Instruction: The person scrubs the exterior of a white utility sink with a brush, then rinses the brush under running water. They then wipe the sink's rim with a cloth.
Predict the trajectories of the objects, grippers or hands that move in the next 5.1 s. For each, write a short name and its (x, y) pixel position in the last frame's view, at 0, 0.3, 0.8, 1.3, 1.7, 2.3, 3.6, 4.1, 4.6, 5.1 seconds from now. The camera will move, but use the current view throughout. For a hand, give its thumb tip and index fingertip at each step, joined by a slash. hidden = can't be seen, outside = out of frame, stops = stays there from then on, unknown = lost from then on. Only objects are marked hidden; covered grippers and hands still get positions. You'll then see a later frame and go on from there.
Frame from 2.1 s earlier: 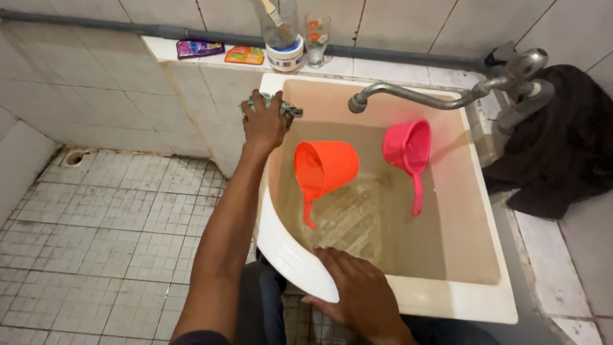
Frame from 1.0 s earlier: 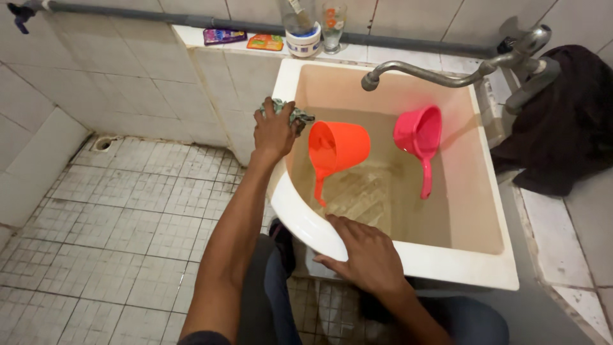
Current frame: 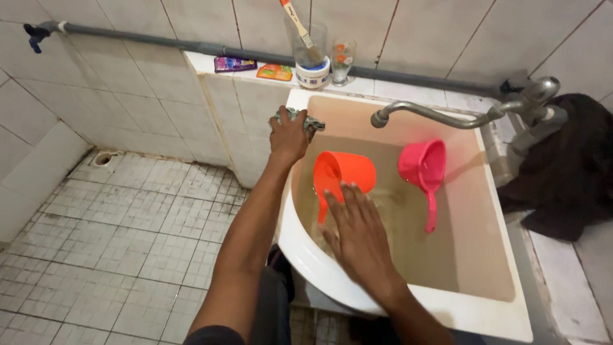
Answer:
green-grey patterned cloth: (301, 120) (302, 106) (305, 100) (299, 108) (302, 110) (305, 98) (295, 123) (302, 103) (305, 99) (293, 117)
left hand: (313, 130)/(306, 113) (315, 117)/(307, 100) (315, 109)/(309, 95) (311, 120)/(306, 105) (315, 120)/(309, 105) (318, 107)/(311, 95) (308, 134)/(303, 119) (315, 114)/(309, 98) (317, 111)/(312, 97) (307, 130)/(301, 114)
right hand: (322, 229)/(330, 194) (315, 170)/(324, 141) (322, 167)/(325, 150) (327, 162)/(330, 145) (323, 170)/(328, 151) (322, 168)/(326, 149) (317, 177)/(322, 157) (318, 170)/(324, 149) (320, 168)/(326, 146) (320, 173)/(327, 152)

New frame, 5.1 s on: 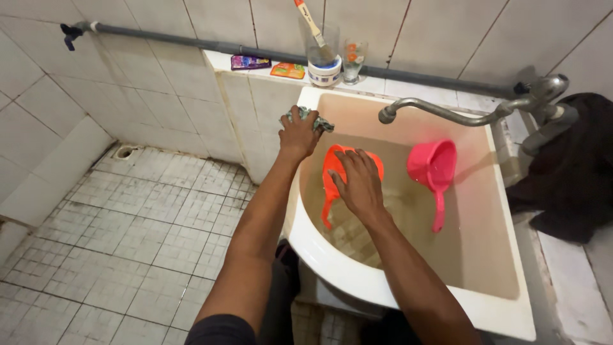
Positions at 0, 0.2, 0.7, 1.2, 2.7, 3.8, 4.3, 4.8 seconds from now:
green-grey patterned cloth: (309, 119) (309, 123) (311, 123) (319, 105) (309, 120) (320, 105) (320, 102) (314, 110)
left hand: (322, 132)/(317, 117) (321, 136)/(317, 120) (324, 134)/(318, 119) (331, 115)/(325, 100) (322, 136)/(318, 120) (331, 115)/(326, 100) (332, 111)/(327, 97) (325, 120)/(321, 105)

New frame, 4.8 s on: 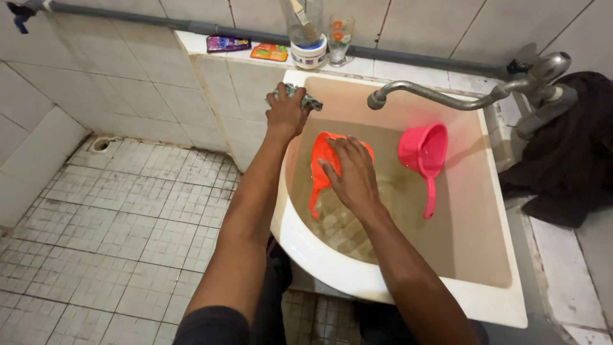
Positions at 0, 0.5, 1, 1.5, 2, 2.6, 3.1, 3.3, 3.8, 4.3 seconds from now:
green-grey patterned cloth: (297, 98) (291, 113) (287, 130) (289, 128) (296, 108) (302, 96) (299, 102) (295, 109) (288, 127) (287, 130)
left hand: (310, 109)/(304, 93) (305, 126)/(300, 109) (300, 143)/(296, 126) (304, 140)/(298, 123) (309, 122)/(304, 105) (314, 107)/(309, 90) (311, 113)/(306, 97) (307, 122)/(302, 105) (301, 139)/(297, 121) (301, 143)/(296, 125)
right hand: (323, 163)/(331, 140) (322, 166)/(328, 144) (318, 171)/(325, 148) (317, 174)/(324, 151) (317, 171)/(324, 149) stops

